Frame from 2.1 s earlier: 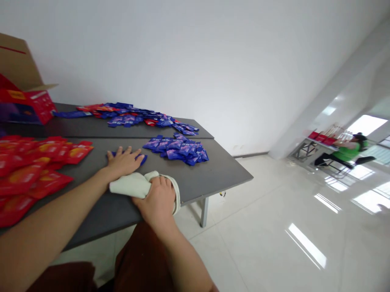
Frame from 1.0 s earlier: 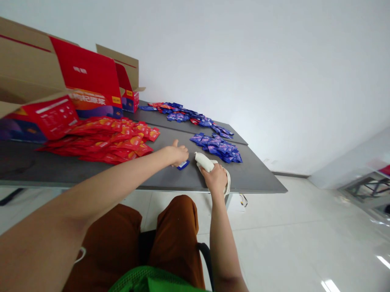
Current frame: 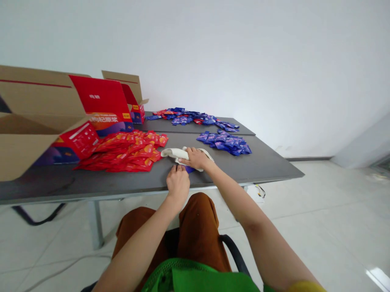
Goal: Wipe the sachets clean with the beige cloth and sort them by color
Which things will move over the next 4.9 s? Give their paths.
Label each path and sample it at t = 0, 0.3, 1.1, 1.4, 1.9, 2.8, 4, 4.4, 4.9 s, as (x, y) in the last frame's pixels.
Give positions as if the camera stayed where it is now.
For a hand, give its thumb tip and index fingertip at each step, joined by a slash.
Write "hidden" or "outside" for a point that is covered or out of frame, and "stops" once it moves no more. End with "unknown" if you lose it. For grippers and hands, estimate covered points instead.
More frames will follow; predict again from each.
beige cloth: (185, 155) (184, 155) (185, 159) (184, 154) (191, 162) (190, 158) (186, 159) (187, 153) (213, 155)
left hand: (183, 172)/(184, 169) (183, 175)/(185, 169) (183, 180)/(188, 169) (182, 180)/(186, 168) (183, 180)/(188, 169) (183, 179)/(187, 170) (185, 179)/(187, 169) (184, 180)/(188, 169) (182, 174)/(184, 160)
right hand: (180, 161)/(187, 154) (179, 162)/(186, 154) (179, 163)/(188, 156) (176, 158)/(188, 157) (182, 164)/(193, 162) (182, 160)/(192, 159) (181, 163)/(192, 158) (180, 159)/(190, 154) (206, 159)/(215, 155)

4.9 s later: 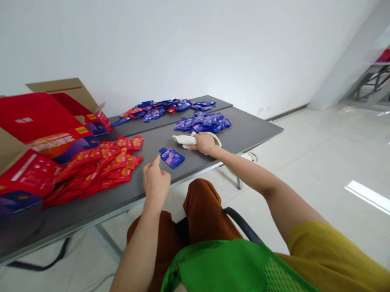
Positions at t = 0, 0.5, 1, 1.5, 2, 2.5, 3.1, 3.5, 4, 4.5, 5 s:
beige cloth: (193, 140) (191, 143) (173, 145) (166, 160) (170, 141) (169, 148) (171, 142) (169, 152) (173, 142) (165, 148) (167, 158)
blue sachet: (172, 157) (164, 149) (171, 160) (171, 147) (169, 156) (164, 160) (171, 159) (172, 158) (173, 157) (168, 162) (172, 148)
left hand: (163, 171)/(162, 156) (166, 154)/(165, 153) (167, 158)/(169, 153) (164, 155)/(164, 151) (164, 159)/(167, 152) (164, 157)/(164, 152) (169, 158)/(170, 153) (170, 159)/(171, 152) (168, 158)/(172, 152) (168, 160)/(168, 151) (166, 160)/(165, 154)
right hand: (186, 147)/(195, 140) (183, 150)/(190, 146) (164, 151)/(175, 147) (160, 165)/(170, 159) (165, 145)/(176, 143) (159, 152)/(172, 152) (165, 146)/(176, 146) (162, 157)/(172, 155) (165, 147)/(176, 145) (160, 152)/(170, 152) (161, 161)/(170, 159)

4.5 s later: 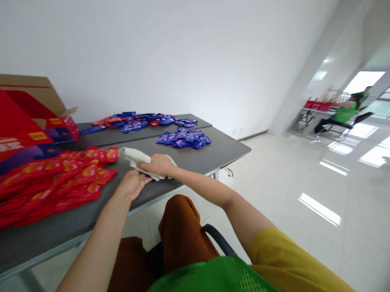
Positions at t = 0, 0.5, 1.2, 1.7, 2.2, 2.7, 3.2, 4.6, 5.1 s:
beige cloth: (146, 161) (148, 171) (152, 168) (162, 170) (170, 169) (161, 172) (165, 172) hidden (173, 168)
blue sachet: (148, 175) (154, 160) (152, 159) (149, 159) (151, 166) (122, 136) hidden hidden hidden
left hand: (148, 173)/(149, 163) (147, 173)/(146, 167) (144, 178)/(145, 169) (140, 178)/(143, 165) (148, 176)/(148, 167) (114, 143)/(111, 137) (163, 106)/(163, 103) (165, 118)/(164, 118) (167, 124)/(168, 123)
right hand: (140, 165)/(151, 165) (140, 174)/(150, 173) (145, 172)/(155, 170) (157, 174)/(167, 171) (165, 173)/(173, 169) (155, 177)/(165, 172) (160, 177)/(168, 173) unknown

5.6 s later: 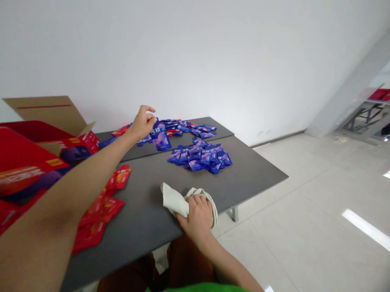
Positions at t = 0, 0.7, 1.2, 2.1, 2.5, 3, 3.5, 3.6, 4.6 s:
beige cloth: (185, 204) (185, 204) (152, 191) (150, 187) (151, 195) (167, 181) (166, 183) (163, 185) (162, 181)
blue sachet: (160, 137) (153, 201) (148, 214) (148, 211) (146, 219) (150, 207) (148, 208) stops
left hand: (156, 120)/(156, 111) (152, 174)/(154, 168) (159, 229)/(145, 215) (144, 230)/(146, 212) (142, 232)/(143, 215) (142, 231)/(141, 215) (143, 230)/(140, 215) stops
right hand: (177, 210)/(185, 207) (178, 208)/(187, 206) (144, 198)/(157, 187) (143, 192)/(155, 183) (142, 204)/(158, 190) (158, 185)/(172, 180) (156, 188)/(172, 181) (154, 192)/(169, 183) (153, 193)/(168, 181)

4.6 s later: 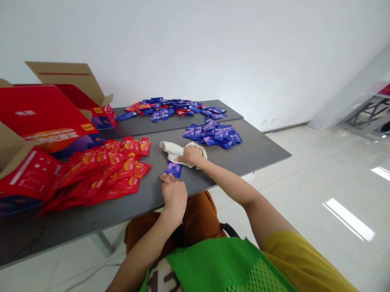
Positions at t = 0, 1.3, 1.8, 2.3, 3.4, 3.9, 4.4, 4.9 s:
beige cloth: (182, 152) (174, 159) (185, 145) (175, 164) (183, 155) (169, 155) (165, 159) (168, 165)
blue sachet: (173, 169) (170, 172) (173, 161) (161, 165) (166, 168) (169, 172) (169, 174) (173, 174)
left hand: (174, 183)/(169, 175) (180, 179)/(175, 179) (178, 172)/(173, 172) (161, 171)/(162, 172) (166, 184)/(168, 170) stops
right hand: (175, 161)/(186, 153) (173, 173)/(178, 156) (178, 150)/(188, 145) (171, 167)/(173, 161) (182, 158)/(181, 154) (167, 163)/(164, 155) (163, 166)/(164, 160) (171, 175)/(171, 168)

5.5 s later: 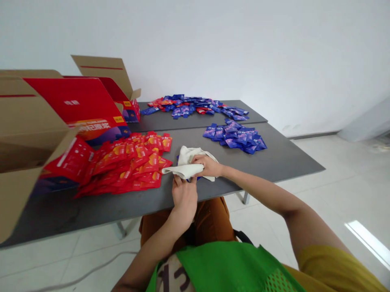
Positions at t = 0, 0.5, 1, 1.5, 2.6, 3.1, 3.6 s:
beige cloth: (190, 164) (188, 166) (183, 162) (183, 162) (223, 167) (225, 171) (222, 172)
blue sachet: (193, 178) (189, 181) (192, 177) (192, 177) (188, 167) (185, 169) (216, 116)
left hand: (190, 183)/(193, 175) (189, 183)/(192, 177) (189, 183)/(193, 175) (188, 184)/(193, 175) (187, 174)/(178, 167) (181, 167)/(162, 165) (212, 120)/(211, 111)
right hand: (191, 178)/(194, 172) (191, 178)/(193, 174) (189, 175)/(191, 171) (190, 175)/(192, 171) (222, 178)/(221, 175) (218, 182)/(219, 176) (218, 186)/(218, 176)

